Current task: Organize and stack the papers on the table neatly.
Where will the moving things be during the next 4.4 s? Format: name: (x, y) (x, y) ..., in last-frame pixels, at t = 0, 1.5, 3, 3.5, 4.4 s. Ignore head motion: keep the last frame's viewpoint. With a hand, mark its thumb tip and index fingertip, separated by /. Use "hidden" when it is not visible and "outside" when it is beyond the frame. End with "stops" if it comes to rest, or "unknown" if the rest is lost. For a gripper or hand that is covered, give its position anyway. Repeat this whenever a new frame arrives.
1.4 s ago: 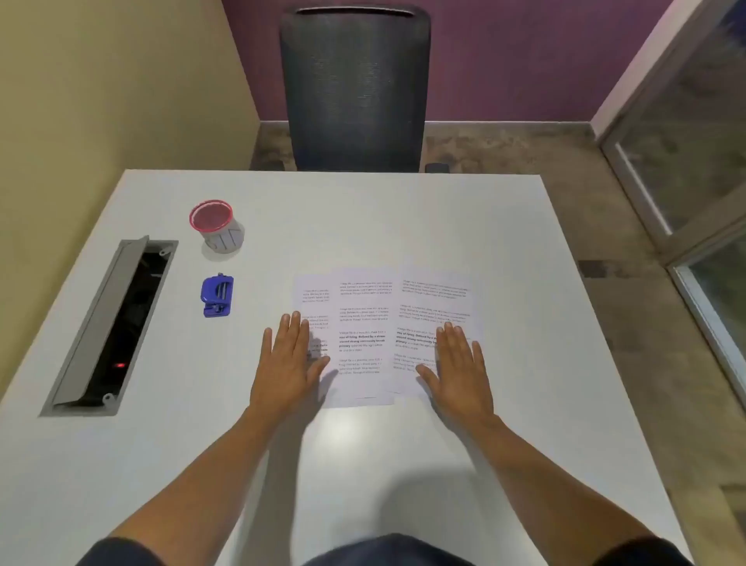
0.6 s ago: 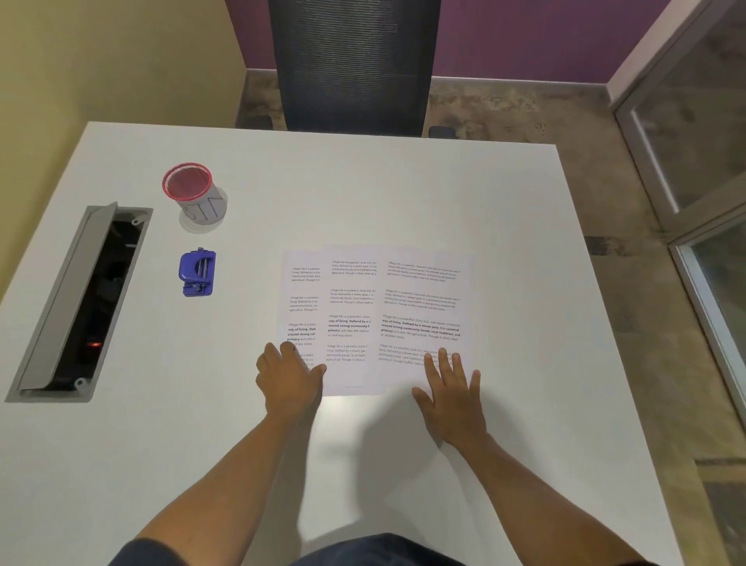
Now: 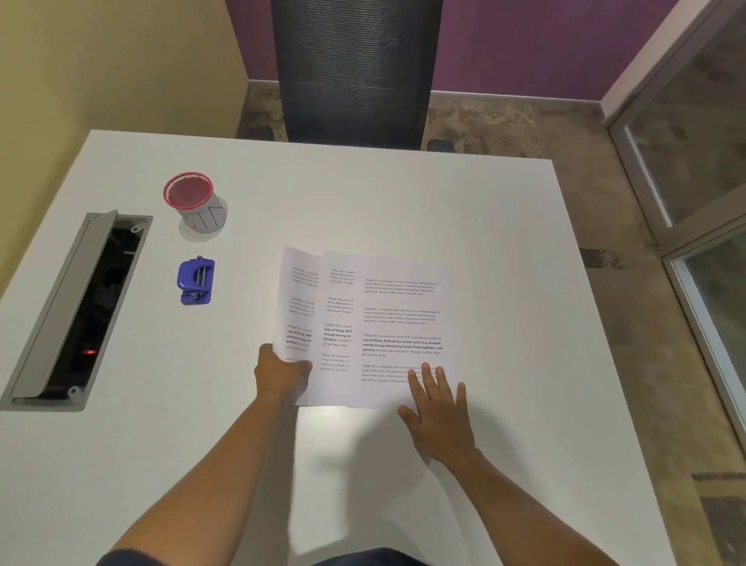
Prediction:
stack of printed white papers: (367, 330) (373, 341) (389, 344) (387, 341) (391, 349)
left hand: (307, 366)/(289, 355) (333, 375)/(323, 347) (335, 346)/(326, 326) (340, 346)/(322, 321) (345, 348)/(340, 331)
right hand: (403, 405)/(413, 373) (418, 377)/(432, 363) (434, 355)/(434, 338) (429, 366)/(432, 332) (424, 376)/(429, 350)

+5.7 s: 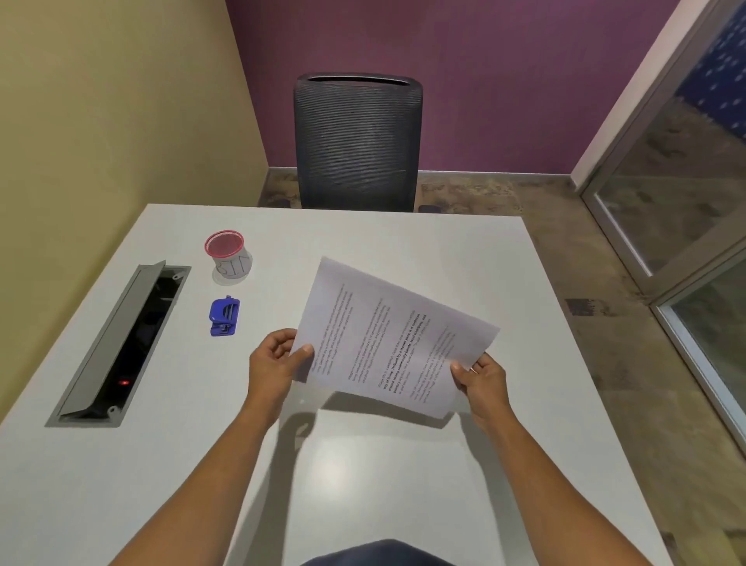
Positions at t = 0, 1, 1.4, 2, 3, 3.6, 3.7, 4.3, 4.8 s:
stack of printed white papers: (392, 340) (378, 344) (395, 332) (406, 316) (373, 339) (381, 309) (381, 312) (391, 335) (372, 358)
left hand: (310, 347)/(300, 334) (314, 341)/(313, 333) (320, 327)/(321, 316) (322, 352)/(312, 343) (329, 335)/(331, 320) (332, 321)/(331, 303) (334, 323)/(333, 304) (308, 336)/(297, 323) (312, 346)/(299, 334)
right hand: (452, 365)/(453, 349) (433, 360)/(435, 345) (455, 357)/(479, 346) (442, 332)/(445, 315) (413, 347)/(409, 330) (428, 374)/(428, 358) (427, 370)/(429, 352) (454, 353)/(454, 339) (438, 356)/(439, 339)

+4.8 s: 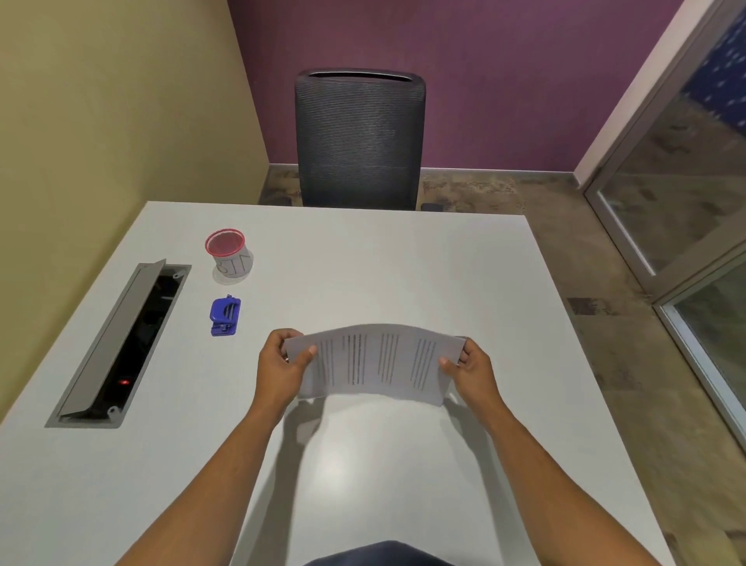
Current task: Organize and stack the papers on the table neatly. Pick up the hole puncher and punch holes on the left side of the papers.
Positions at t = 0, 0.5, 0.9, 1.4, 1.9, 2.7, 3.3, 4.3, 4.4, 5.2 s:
stack of printed white papers: (374, 361) (376, 358) (393, 322) (402, 324) (379, 319) (373, 347) (366, 364) (361, 376) (361, 374) (373, 362)
left hand: (314, 348)/(301, 336) (314, 351)/(309, 345) (321, 337)/(319, 330) (326, 371)/(319, 361) (332, 332)/(326, 317) (329, 332)/(327, 321) (313, 300)/(304, 268) (303, 301)/(310, 287) (305, 300)/(311, 286) (219, 308)/(213, 308)
right hand: (442, 358)/(442, 341) (441, 366)/(443, 352) (445, 374)/(454, 358) (440, 343)/(443, 331) (426, 334)/(426, 313) (426, 360)/(427, 348) (426, 386)/(425, 368) (408, 376)/(405, 363) (403, 365)/(400, 353) (400, 352)/(399, 342)

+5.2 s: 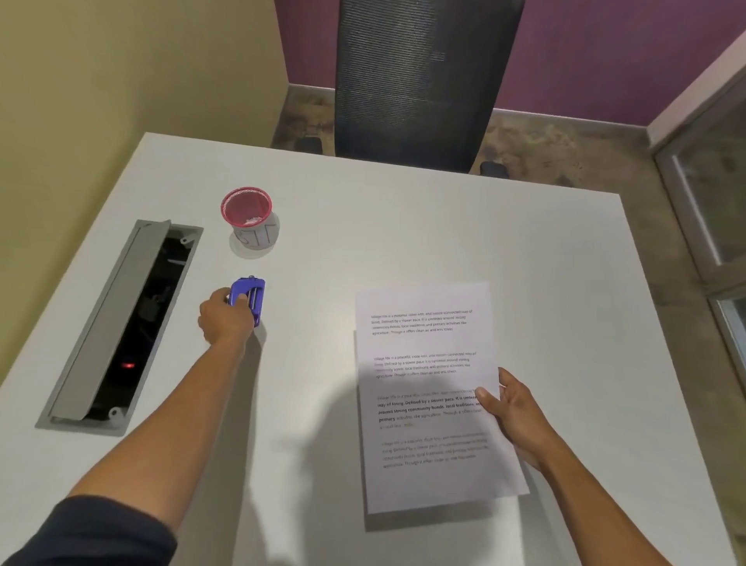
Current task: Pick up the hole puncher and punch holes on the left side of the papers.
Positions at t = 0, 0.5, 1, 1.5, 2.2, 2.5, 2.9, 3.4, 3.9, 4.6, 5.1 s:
stack of printed white papers: (434, 391) (441, 393) (464, 406) (475, 405) (448, 391) stops
blue hole puncher: (247, 300) (272, 317) (358, 368) (387, 373) stops
left hand: (239, 296)/(232, 293) (260, 319)/(263, 315) (342, 364)/(351, 362) (373, 375)/(382, 377) (377, 365)/(377, 360) (380, 366)/(379, 361) (380, 360)/(380, 358) (377, 331)/(374, 350) (372, 343)/(370, 351) (376, 332)/(372, 353) (382, 353)/(375, 370)
right hand: (473, 386)/(469, 368) (481, 393)/(477, 372) (507, 413)/(504, 390) (517, 408)/(513, 400) (489, 392)/(486, 380) (484, 391)/(481, 380) (481, 390)/(481, 379) (489, 382)/(479, 379) (489, 383)/(479, 382) stops

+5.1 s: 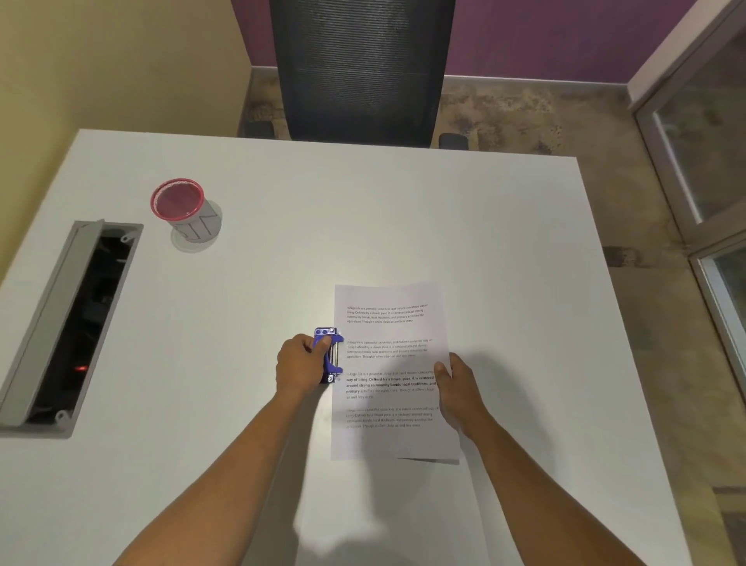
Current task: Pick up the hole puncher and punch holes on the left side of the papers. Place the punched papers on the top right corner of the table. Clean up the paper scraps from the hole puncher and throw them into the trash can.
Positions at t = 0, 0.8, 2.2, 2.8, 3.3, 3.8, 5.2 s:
stack of printed white papers: (393, 369) (410, 386) (554, 306) (564, 243) (561, 234) (563, 232) (554, 236)
blue hole puncher: (328, 354) (297, 373) stops
left hand: (325, 338)/(316, 356) (300, 347)/(291, 356) (506, 310)/(496, 291) (523, 246)/(510, 231) (520, 240)/(514, 216) (522, 237)/(515, 232) (344, 401)/(345, 398)
right hand: (439, 363)/(428, 362) (460, 383)/(450, 373) (578, 322)/(580, 307) (591, 253)/(595, 240) (589, 247)/(598, 229) (593, 247)/(591, 237) (433, 404)/(427, 399)

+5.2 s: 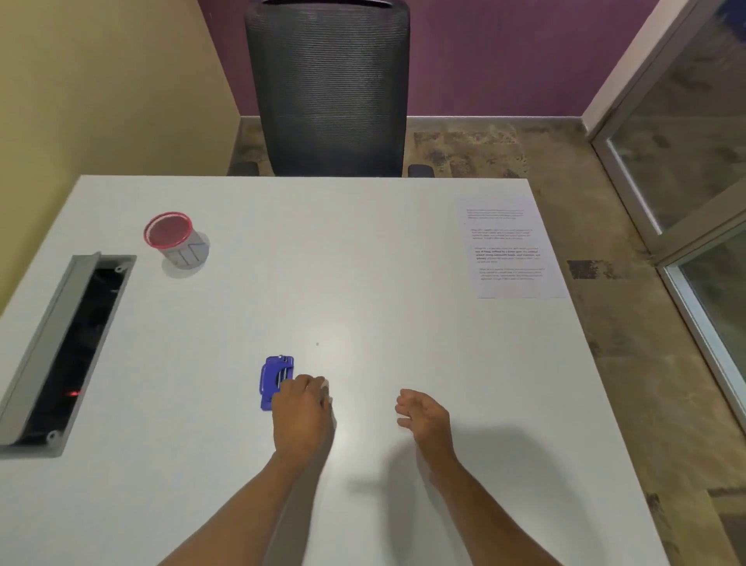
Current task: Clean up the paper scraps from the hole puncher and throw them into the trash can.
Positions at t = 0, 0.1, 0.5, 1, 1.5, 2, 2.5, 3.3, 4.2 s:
left hand: (322, 403)/(322, 401) (309, 406)/(311, 403) (290, 391)/(305, 395) (291, 403)/(303, 407) (320, 394)/(320, 404) (364, 407)/(380, 407) (359, 385)/(361, 387) (309, 352)/(310, 355) (300, 366)/(307, 364)
right hand: (404, 401)/(398, 396) (396, 401)/(388, 403) (385, 386)/(383, 409) (385, 383)/(376, 402) (387, 382)/(368, 398) (375, 387)/(358, 392) (374, 373)/(352, 377) (386, 378)/(361, 382) (390, 373)/(367, 377)

